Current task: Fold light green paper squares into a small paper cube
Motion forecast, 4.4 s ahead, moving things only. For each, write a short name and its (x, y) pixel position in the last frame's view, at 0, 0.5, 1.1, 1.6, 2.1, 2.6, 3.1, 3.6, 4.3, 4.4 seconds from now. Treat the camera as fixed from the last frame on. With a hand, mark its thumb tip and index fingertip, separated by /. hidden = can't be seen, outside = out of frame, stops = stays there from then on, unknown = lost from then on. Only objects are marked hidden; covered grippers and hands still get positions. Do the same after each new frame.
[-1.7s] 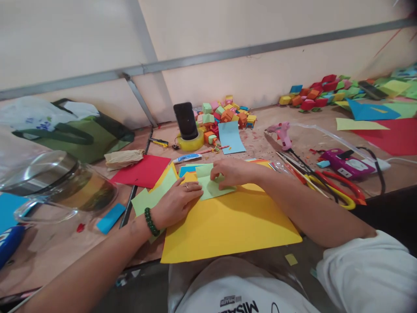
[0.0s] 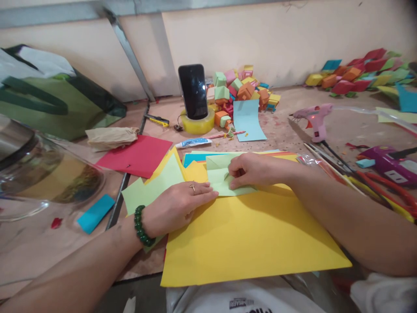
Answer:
left hand: (198, 198)/(219, 197) (201, 200)/(216, 201) (203, 201)/(215, 202) (207, 201)/(219, 204) (205, 201)/(217, 205) (206, 204)/(219, 204) (206, 202)/(224, 199) (204, 203)/(229, 198) (214, 204)/(230, 201) (215, 203)/(227, 202)
right hand: (231, 187)/(243, 181) (231, 187)/(242, 182) (227, 184)/(239, 184) (230, 184)/(224, 185) unknown

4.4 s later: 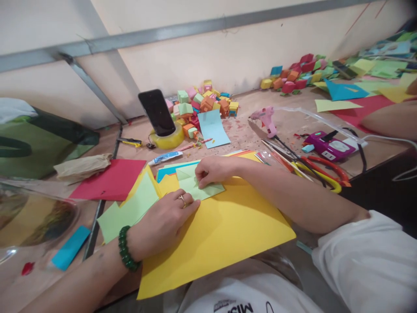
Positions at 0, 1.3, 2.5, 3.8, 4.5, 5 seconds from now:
left hand: (185, 211)/(199, 208) (192, 207)/(206, 202) (195, 207)/(207, 203) (180, 217)/(186, 216) (169, 215)/(188, 213) (170, 218)/(186, 215)
right hand: (201, 188)/(203, 186) (208, 200)/(205, 182) unknown

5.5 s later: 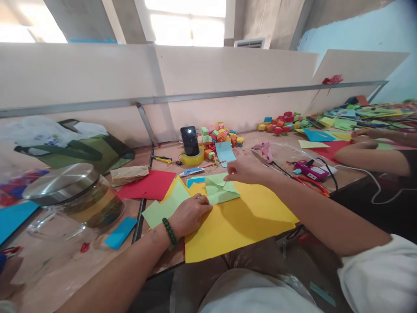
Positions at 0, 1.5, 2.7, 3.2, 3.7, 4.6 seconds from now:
light green folded paper square: (221, 189) (214, 183) (218, 182) (215, 181) (217, 184) (217, 188)
left hand: (203, 211)/(213, 213) (216, 181)/(215, 177) (212, 176)/(213, 179) (202, 174)/(210, 170) (214, 178)/(214, 183) (216, 178)/(215, 179)
right hand: (224, 183)/(229, 179) (214, 173)/(215, 175) (219, 174)/(216, 175) (225, 172)/(219, 175) (218, 170)/(217, 174) (219, 176)/(211, 168)

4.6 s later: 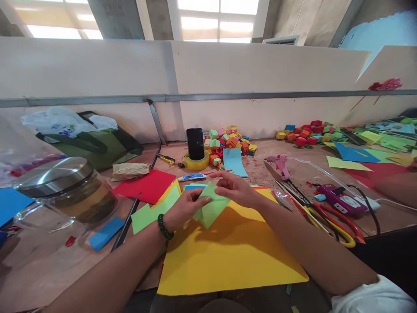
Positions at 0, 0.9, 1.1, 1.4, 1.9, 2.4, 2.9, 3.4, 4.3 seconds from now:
light green folded paper square: (212, 205) (217, 194) (218, 193) (216, 188) (215, 189) (218, 198) (215, 198) stops
left hand: (212, 195)/(213, 193) (212, 193)/(210, 196) (213, 194)/(210, 198) (211, 192)/(209, 195) (207, 192)/(206, 194) (205, 211)/(209, 218) (204, 212)/(205, 219) (197, 215)/(198, 222) (195, 217)/(196, 225)
right hand: (215, 192)/(210, 179) (218, 198)/(210, 179) (220, 196)/(211, 177) (219, 187)/(216, 174) (220, 190)/(213, 172) (226, 197)/(212, 179) (224, 211)/(225, 217) (243, 213)/(241, 217) unknown

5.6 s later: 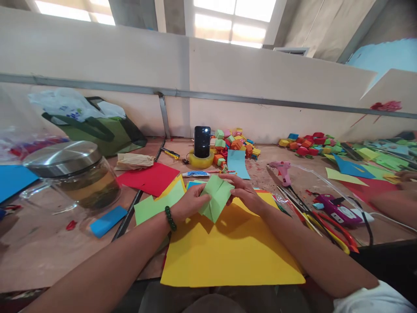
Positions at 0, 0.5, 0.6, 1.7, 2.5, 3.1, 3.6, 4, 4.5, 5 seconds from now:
light green folded paper square: (216, 197) (217, 200) (219, 199) (219, 199) (218, 192) (218, 200) (216, 192) (220, 188) (224, 185) (224, 203)
left hand: (213, 200)/(218, 195) (218, 205)/(216, 204) (217, 204)/(216, 203) (226, 208)/(221, 205) (220, 206)/(216, 206) (224, 201)/(223, 197) (218, 193)/(217, 190) (215, 186)/(206, 170) (212, 205)/(223, 180) (219, 208)/(220, 207)
right hand: (228, 193)/(218, 176) (225, 201)/(220, 194) (224, 200)/(222, 195) (221, 194)/(221, 178) (228, 184)/(229, 185) (225, 185)/(222, 175) (222, 189)/(220, 179) (228, 184)/(230, 173) (226, 185)/(225, 169) (224, 193)/(215, 178)

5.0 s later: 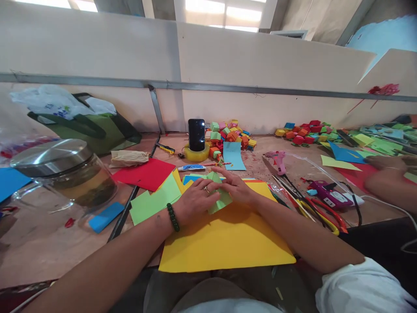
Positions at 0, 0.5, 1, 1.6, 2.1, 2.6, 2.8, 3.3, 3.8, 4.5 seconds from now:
light green folded paper square: (219, 194) (218, 175) (217, 175) (216, 174) (214, 175) (214, 175) (213, 175) (218, 172) (213, 175) (211, 183)
left hand: (214, 199)/(215, 198) (200, 180)/(205, 183) (209, 182)/(206, 162) (207, 183)/(213, 175) (210, 182)/(207, 162) (212, 186)/(212, 196) (213, 185)/(212, 198) (214, 190)/(214, 195) (213, 189)/(214, 189) (212, 183)/(212, 180)
right hand: (219, 185)/(209, 170) (232, 172)/(226, 176) (231, 175)/(223, 178) (220, 180)/(222, 178) (219, 181)/(221, 179) (221, 181)/(221, 176) (221, 180)/(221, 175) (222, 179)/(222, 174) (220, 181)/(220, 174) (214, 185)/(212, 182)

